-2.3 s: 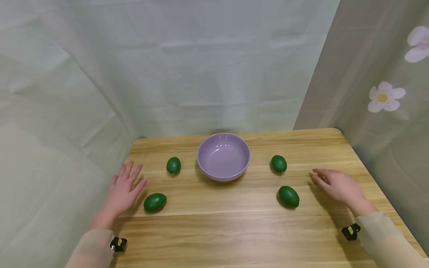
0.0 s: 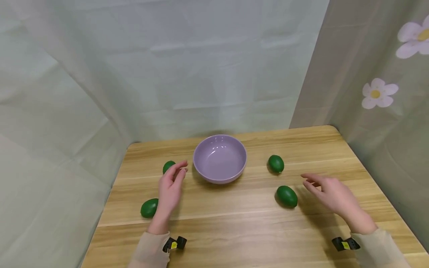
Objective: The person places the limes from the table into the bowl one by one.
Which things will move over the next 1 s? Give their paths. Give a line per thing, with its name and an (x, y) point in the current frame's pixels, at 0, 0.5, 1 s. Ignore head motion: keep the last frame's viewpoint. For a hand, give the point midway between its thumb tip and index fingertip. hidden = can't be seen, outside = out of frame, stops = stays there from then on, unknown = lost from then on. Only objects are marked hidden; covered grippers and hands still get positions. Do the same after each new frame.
left hand: (178, 166) (179, 160) (183, 158)

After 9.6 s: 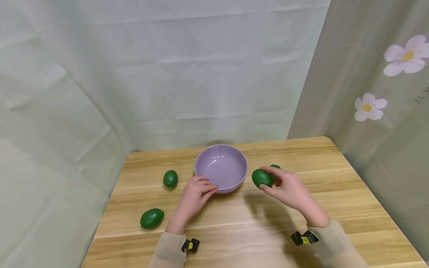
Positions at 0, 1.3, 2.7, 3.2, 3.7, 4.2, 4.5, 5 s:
green lime: (262, 179) (236, 169) (226, 168) stops
right hand: (253, 179) (226, 169) (215, 167) stops

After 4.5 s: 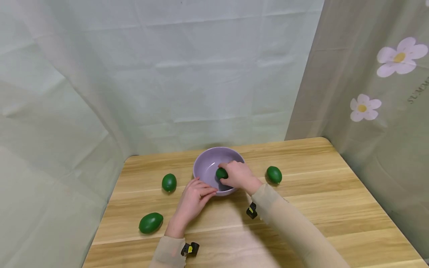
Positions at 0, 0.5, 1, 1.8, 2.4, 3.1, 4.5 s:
right hand: (213, 174) (213, 172) (214, 170) (222, 166) (230, 166) (250, 167) (263, 172)

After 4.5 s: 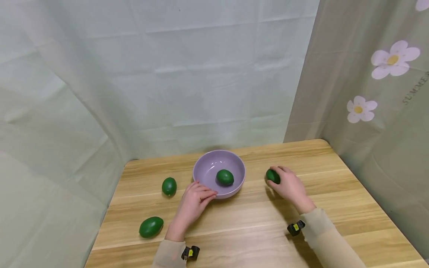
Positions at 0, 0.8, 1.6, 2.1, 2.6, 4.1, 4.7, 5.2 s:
green lime: (273, 176) (273, 176) (273, 177) (273, 177) (273, 176) (271, 175) (264, 169) (260, 167)
right hand: (262, 174) (262, 174) (263, 174) (263, 174) (263, 175) (261, 173) (254, 168) (249, 165)

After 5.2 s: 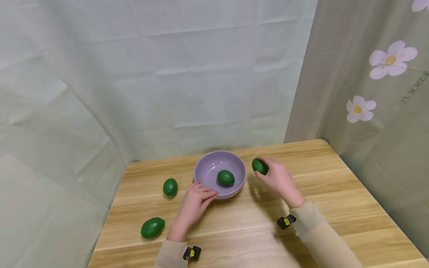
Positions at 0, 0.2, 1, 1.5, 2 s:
green lime: (260, 167) (257, 166) (245, 163) (239, 163) (234, 162)
right hand: (250, 165) (246, 164) (234, 162) (227, 162) (223, 161)

